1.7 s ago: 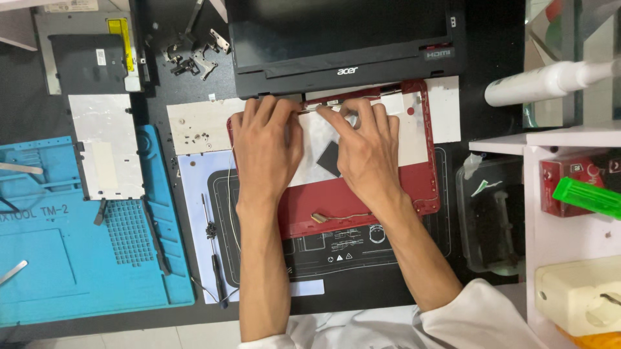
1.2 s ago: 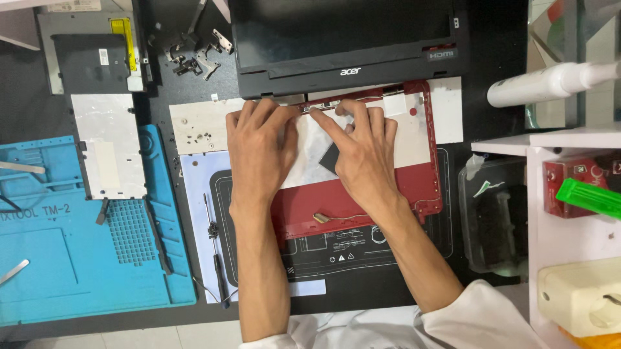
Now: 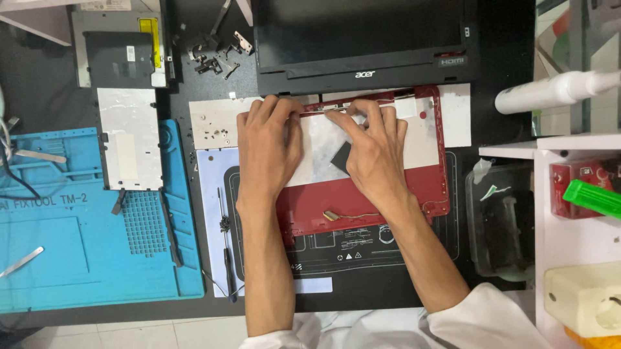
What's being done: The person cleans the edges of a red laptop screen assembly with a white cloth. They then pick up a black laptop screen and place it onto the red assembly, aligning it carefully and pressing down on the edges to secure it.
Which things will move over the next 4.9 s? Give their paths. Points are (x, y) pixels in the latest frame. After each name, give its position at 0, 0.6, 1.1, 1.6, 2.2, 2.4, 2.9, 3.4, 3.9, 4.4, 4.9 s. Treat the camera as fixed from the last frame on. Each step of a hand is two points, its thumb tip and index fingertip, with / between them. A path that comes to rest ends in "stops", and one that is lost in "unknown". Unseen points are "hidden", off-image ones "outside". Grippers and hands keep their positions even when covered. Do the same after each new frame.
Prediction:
thin white antenna wire: (309, 113) (312, 115) (309, 115) (307, 112) (313, 113) (316, 114) (326, 110) (312, 105) (311, 106) (313, 104) (318, 110)
left hand: (295, 119)/(299, 112) (298, 127)/(302, 120) (299, 125)/(298, 120) (296, 109)/(298, 103) (305, 116)/(307, 111) (310, 117)/(311, 113) (313, 119)/(319, 109) (319, 124)/(332, 108) (319, 125)/(328, 109) (315, 125)/(326, 110) (306, 115)/(311, 103)
right hand: (360, 140)/(330, 114) (358, 141)/(327, 114) (356, 144)/(320, 115) (354, 143)/(317, 117) (353, 150)/(319, 119) (358, 141)/(329, 118) (359, 133)/(343, 107) (362, 133)/(348, 107) (359, 135)/(345, 109) (356, 137)/(338, 109) (353, 138)/(331, 113)

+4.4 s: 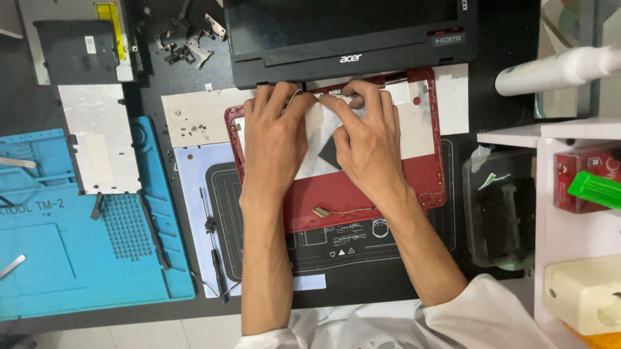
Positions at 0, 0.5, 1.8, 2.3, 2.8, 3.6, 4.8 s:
thin white antenna wire: (296, 93) (302, 100) (304, 103) (304, 103) (311, 99) (324, 95) (317, 99)
left hand: (300, 117)/(311, 100) (289, 106)/(293, 93) (293, 105)/(291, 101) (288, 113)/(291, 107) (305, 101)/(300, 101) (312, 101)/(315, 92) (309, 109)/(306, 104)
right hand: (345, 127)/(324, 98) (342, 129)/(317, 102) (350, 123)/(337, 96) (351, 117)/(340, 101) (351, 121)/(335, 99) stops

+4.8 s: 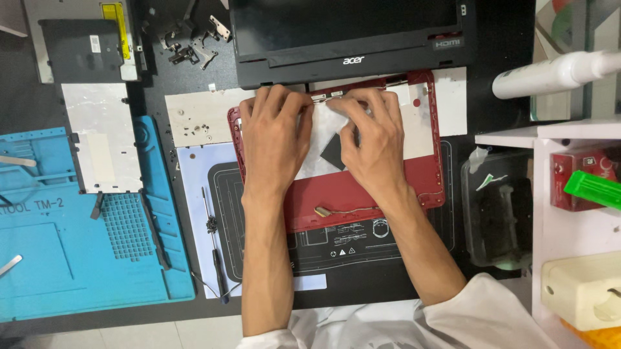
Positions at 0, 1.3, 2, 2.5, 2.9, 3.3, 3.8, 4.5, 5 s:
thin white antenna wire: (318, 101) (305, 102) (300, 105) (310, 102) (308, 102) (308, 102) (307, 103) (296, 107) (294, 108)
left hand: (310, 110)/(307, 106) (293, 112)/(291, 107) (289, 111)/(288, 108) (288, 121)/(302, 104) (293, 119)/(297, 112) (294, 120)/(297, 110) (292, 120)/(296, 112) (286, 119)/(286, 112) (285, 120)/(285, 115)
right hand: (353, 124)/(331, 103) (348, 125)/(319, 106) (347, 129)/(318, 106) (352, 126)/(328, 102) (351, 120)/(338, 110) (356, 116)/(354, 100) (357, 113)/(362, 92) (332, 135)/(313, 107) (331, 137)/(308, 107)

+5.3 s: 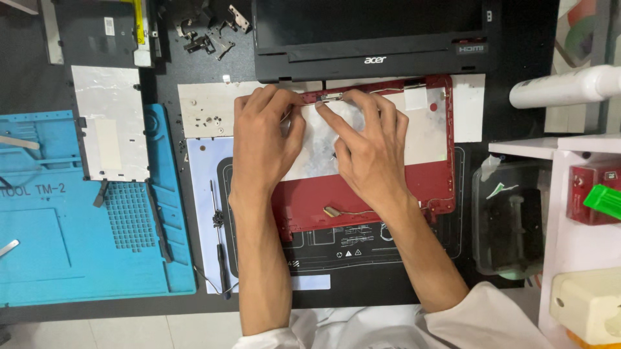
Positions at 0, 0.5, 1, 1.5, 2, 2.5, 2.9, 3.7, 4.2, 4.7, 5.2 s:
red laptop screen back cover: (351, 152) (351, 152) (351, 152) (350, 153) (351, 153) (356, 155) (356, 155) (362, 161) (362, 168) (364, 168) (366, 162)
thin white antenna wire: (308, 105) (309, 97) (314, 100) (315, 100) (308, 102) (303, 104) (298, 107) (293, 105) (298, 108) (296, 109) (290, 102)
left hand: (298, 114)/(299, 106) (296, 97)/(299, 87) (301, 107)/(307, 97) (300, 111)/(310, 97) (293, 115)/(299, 106) (289, 111)/(295, 98) (286, 117)/(291, 105) (283, 114)/(286, 104) (290, 110)/(289, 108) (287, 115)/(287, 110) (279, 106)/(281, 102)
right hand: (344, 139)/(320, 106) (345, 138)/(319, 107) (345, 139)/(320, 105) (346, 139)/(320, 105) (343, 133)/(331, 106) (340, 130)/(314, 102) (337, 127)/(311, 104) (339, 131)/(308, 110) (345, 132)/(316, 110) (341, 134)/(310, 113) (345, 131)/(312, 106)

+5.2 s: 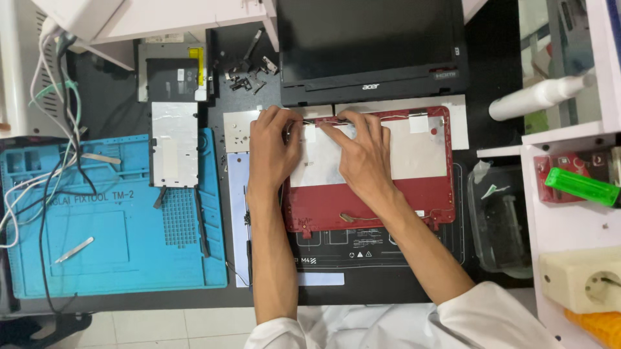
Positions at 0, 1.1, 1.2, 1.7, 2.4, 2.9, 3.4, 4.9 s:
red laptop screen back cover: (366, 169) (373, 172) (373, 173) (377, 171) (385, 171) stops
thin white antenna wire: (306, 122) (318, 123) (318, 125) (319, 124) (325, 125) (323, 125) (317, 129) (315, 127)
left hand: (297, 125)/(299, 121) (308, 129)/(308, 124) (308, 130)/(308, 125) (311, 128)/(310, 124) (317, 130)/(317, 126) (315, 128)/(314, 123) (307, 135)/(308, 127) (303, 140)/(310, 130)
right hand: (349, 145)/(322, 125) (360, 145)/(331, 127) (360, 144)/(332, 127) (362, 140)/(336, 124) (371, 135)/(341, 124) (361, 137)/(339, 127) (340, 143)/(338, 130) (341, 141)/(329, 128)

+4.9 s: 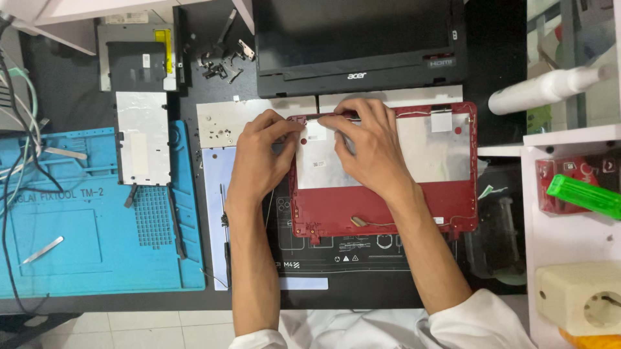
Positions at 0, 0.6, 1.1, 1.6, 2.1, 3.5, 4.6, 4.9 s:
left hand: (294, 137)/(302, 126) (290, 138)/(293, 129) (290, 135)/(295, 124) (292, 140)/(300, 127) (298, 140)/(297, 131) (295, 132)/(298, 127) (286, 130)/(285, 128) (283, 129)/(287, 125)
right hand: (337, 137)/(323, 123) (338, 142)/(318, 127) (338, 140)/(315, 123) (337, 142)/(313, 121) stops

